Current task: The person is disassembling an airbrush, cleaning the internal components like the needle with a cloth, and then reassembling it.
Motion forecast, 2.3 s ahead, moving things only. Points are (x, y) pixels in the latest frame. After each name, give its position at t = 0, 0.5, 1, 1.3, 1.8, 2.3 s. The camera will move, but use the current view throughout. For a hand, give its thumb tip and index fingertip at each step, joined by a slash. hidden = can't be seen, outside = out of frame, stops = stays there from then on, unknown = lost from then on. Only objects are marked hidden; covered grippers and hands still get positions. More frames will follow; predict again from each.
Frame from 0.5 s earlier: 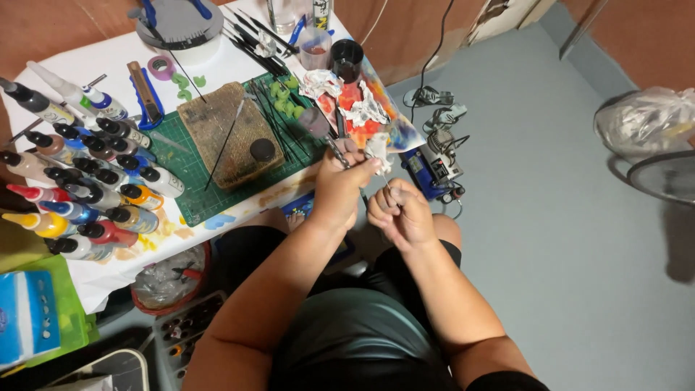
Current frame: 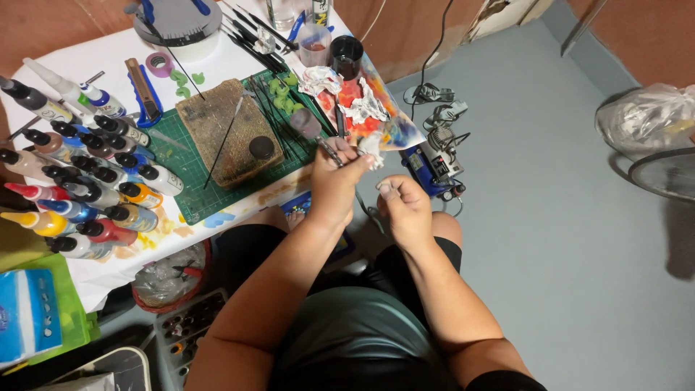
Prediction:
silver airbrush with paint cup: (328, 150) (326, 156) (324, 158) (324, 155) (323, 158) (342, 165)
left hand: (371, 155)/(347, 147) (369, 162)/(348, 157) (367, 164)/(350, 154) (368, 165)/(351, 158) (368, 162)/(347, 156) (378, 169)/(367, 155)

